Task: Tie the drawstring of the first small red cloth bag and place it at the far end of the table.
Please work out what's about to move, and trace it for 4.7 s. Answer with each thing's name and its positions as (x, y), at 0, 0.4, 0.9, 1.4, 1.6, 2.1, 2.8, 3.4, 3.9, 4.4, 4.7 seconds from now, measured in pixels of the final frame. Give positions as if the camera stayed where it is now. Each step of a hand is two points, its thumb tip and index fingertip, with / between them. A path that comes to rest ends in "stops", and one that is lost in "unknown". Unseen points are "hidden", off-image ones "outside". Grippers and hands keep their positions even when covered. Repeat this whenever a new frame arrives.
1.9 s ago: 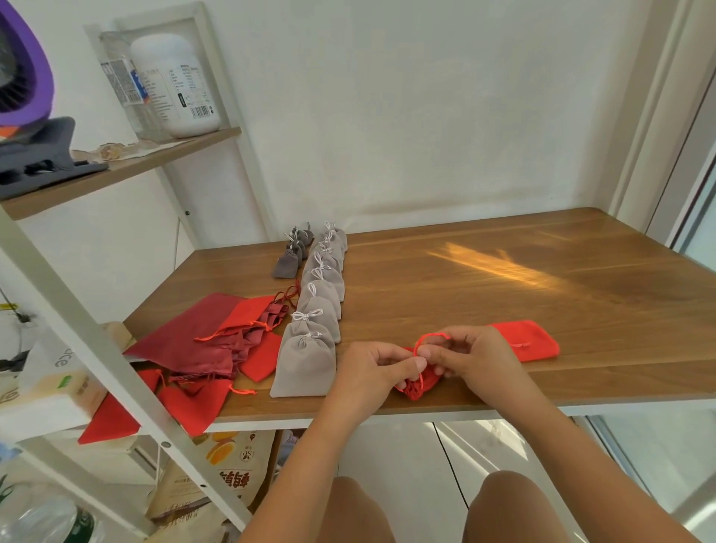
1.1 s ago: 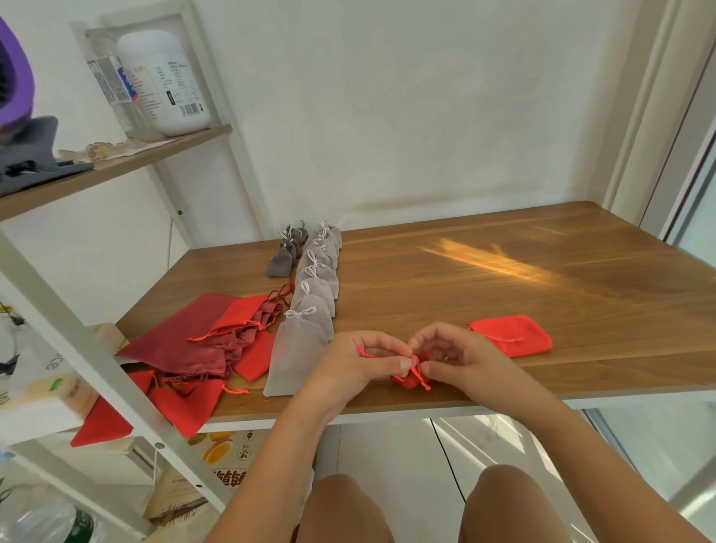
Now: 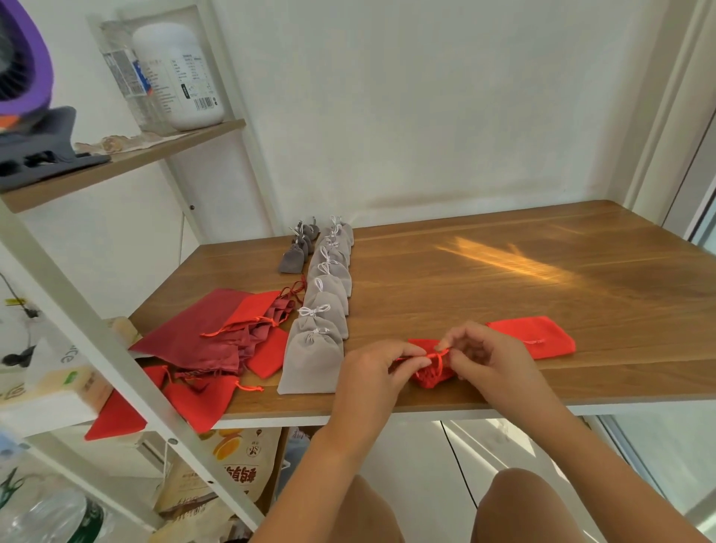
small red drawstring bag: (431, 367) (443, 357) (448, 353) (438, 376) (445, 383) (448, 404) (404, 356) (438, 350) (447, 379) (443, 380) (430, 396)
left hand: (433, 358)/(429, 349) (406, 367)/(400, 370) (407, 374)/(405, 381) (422, 363)/(420, 365) (416, 364)/(423, 356) (440, 373)/(434, 392) (405, 352)/(414, 349) (412, 363)/(394, 349) (413, 337)/(417, 335) (411, 329)/(413, 319) (410, 330)/(410, 321)
right hand: (448, 356)/(437, 355) (484, 373)/(475, 377) (485, 362)/(480, 368) (459, 358)/(450, 357) (439, 348)/(434, 348) (417, 337)/(413, 340) (446, 384)/(427, 368) (444, 338)/(432, 348) (422, 343)/(420, 346) (427, 338)/(403, 338) (417, 346)/(412, 341)

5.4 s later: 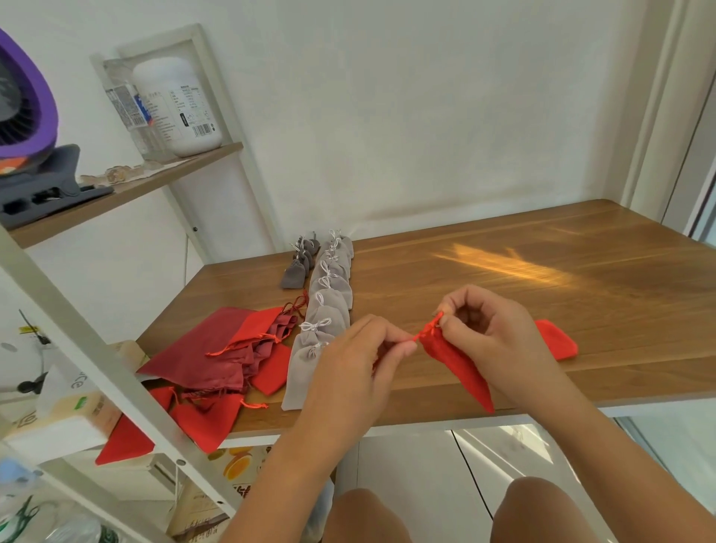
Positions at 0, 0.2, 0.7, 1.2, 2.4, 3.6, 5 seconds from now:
small red drawstring bag: (459, 364) (427, 350) (446, 391) (419, 380) (403, 390) (424, 351) (416, 352)
left hand: (414, 339)/(411, 343) (426, 359)/(429, 366) (428, 376)/(425, 390) (409, 355)/(407, 368) (401, 374)/(411, 385) (409, 355)/(413, 366) (406, 320)/(407, 318)
right hand: (432, 320)/(438, 325) (441, 332)/(442, 329) (415, 348)/(419, 352) (424, 346)/(430, 344) (410, 374)/(414, 374) (406, 363)/(397, 349) (404, 338)/(406, 317)

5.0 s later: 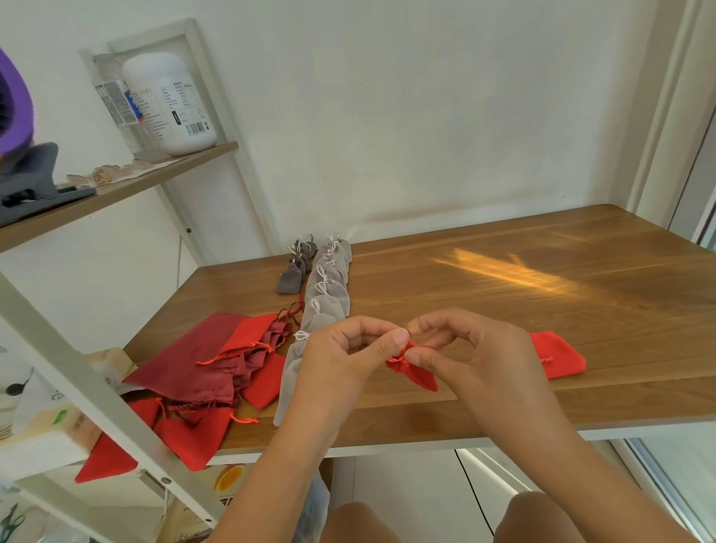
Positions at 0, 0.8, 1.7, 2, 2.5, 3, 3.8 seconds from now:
small red drawstring bag: (416, 371) (420, 364) (416, 350) (438, 367) (457, 369) (463, 380) (452, 372)
left hand: (405, 336)/(406, 333) (406, 350)/(406, 361) (417, 370)/(408, 367) (416, 379)/(419, 360) (420, 366)/(435, 353) (422, 353)/(427, 354) (413, 355)/(412, 365)
right hand: (403, 355)/(406, 333) (400, 366)/(401, 351) (416, 371)/(408, 368) (434, 367)/(422, 367) (415, 398)/(428, 375) (427, 394)/(416, 361) (407, 375)/(408, 366)

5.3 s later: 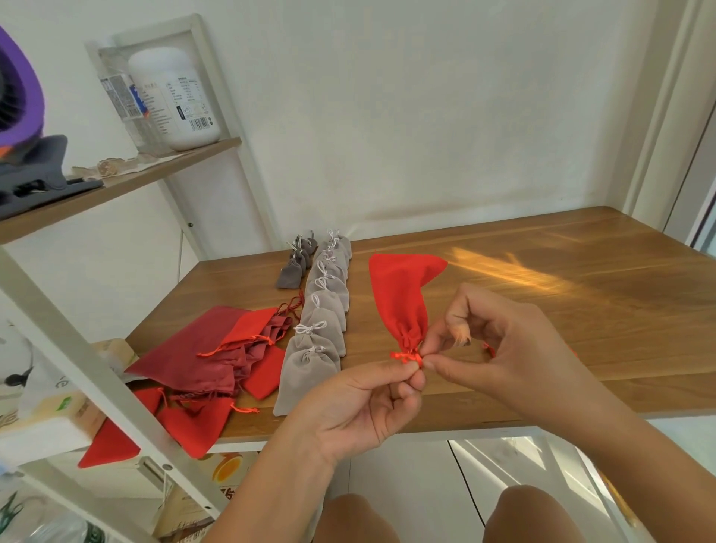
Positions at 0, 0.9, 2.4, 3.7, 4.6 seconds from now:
small red drawstring bag: (402, 293) (368, 323) (399, 314) (393, 292) (381, 251)
right hand: (421, 362)/(463, 343) (432, 360)/(450, 342) (428, 338)/(473, 327) (424, 262)/(427, 255) (432, 288)/(418, 281)

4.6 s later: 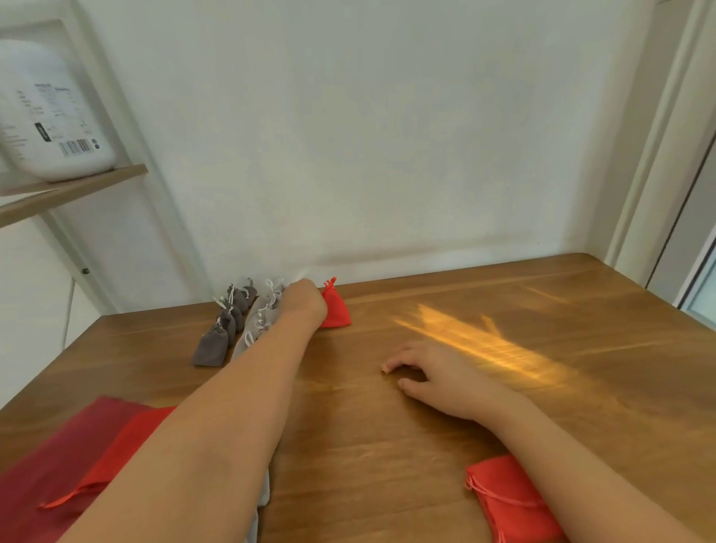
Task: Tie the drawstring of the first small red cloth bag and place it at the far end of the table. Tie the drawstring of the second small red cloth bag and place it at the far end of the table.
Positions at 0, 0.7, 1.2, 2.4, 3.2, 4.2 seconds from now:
small red drawstring bag: (515, 502) (515, 502) (481, 540) outside outside outside
left hand: (307, 305)/(308, 305) (499, 475)/(460, 484) (439, 490)/(431, 495) outside outside (254, 538)/outside
right hand: (394, 375)/(378, 362) (437, 362)/(436, 370) (510, 468)/(502, 451) (513, 497)/(467, 498) (556, 441)/(591, 541) outside

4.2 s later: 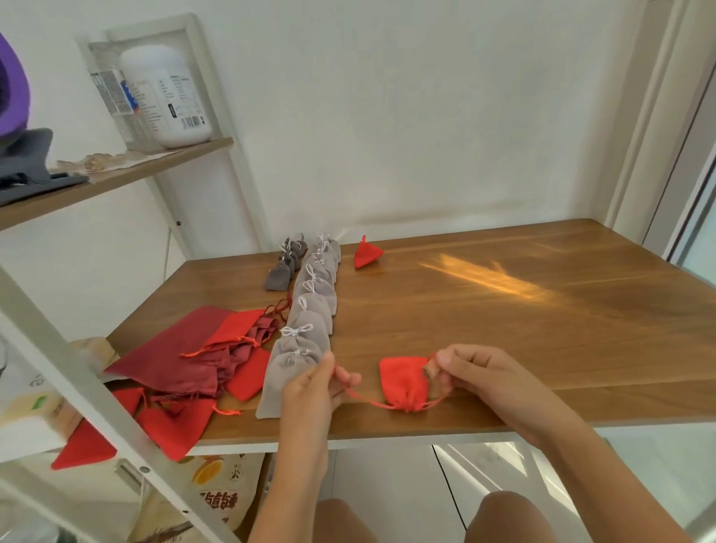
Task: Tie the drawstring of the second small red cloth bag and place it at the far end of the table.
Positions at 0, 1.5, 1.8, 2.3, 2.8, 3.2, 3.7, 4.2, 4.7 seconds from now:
small red drawstring bag: (404, 382) (420, 387) (416, 391) (415, 388) (418, 394) (413, 399) (416, 396) (435, 362) (433, 352)
left hand: (332, 352)/(348, 375) (412, 364)/(411, 364) (422, 346)/(414, 382) (402, 347)/(412, 346) (408, 358)/(410, 353) (409, 367)/(403, 359) (421, 362)/(422, 358) (383, 328)/(396, 331) (384, 309)/(396, 321)
right hand: (431, 358)/(429, 382) (412, 355)/(406, 343) (405, 364)/(405, 346) (414, 364)/(411, 349) (421, 373)/(413, 361) (418, 394)/(431, 367) (415, 377)/(401, 350) (442, 330)/(467, 358) (475, 297)/(494, 323)

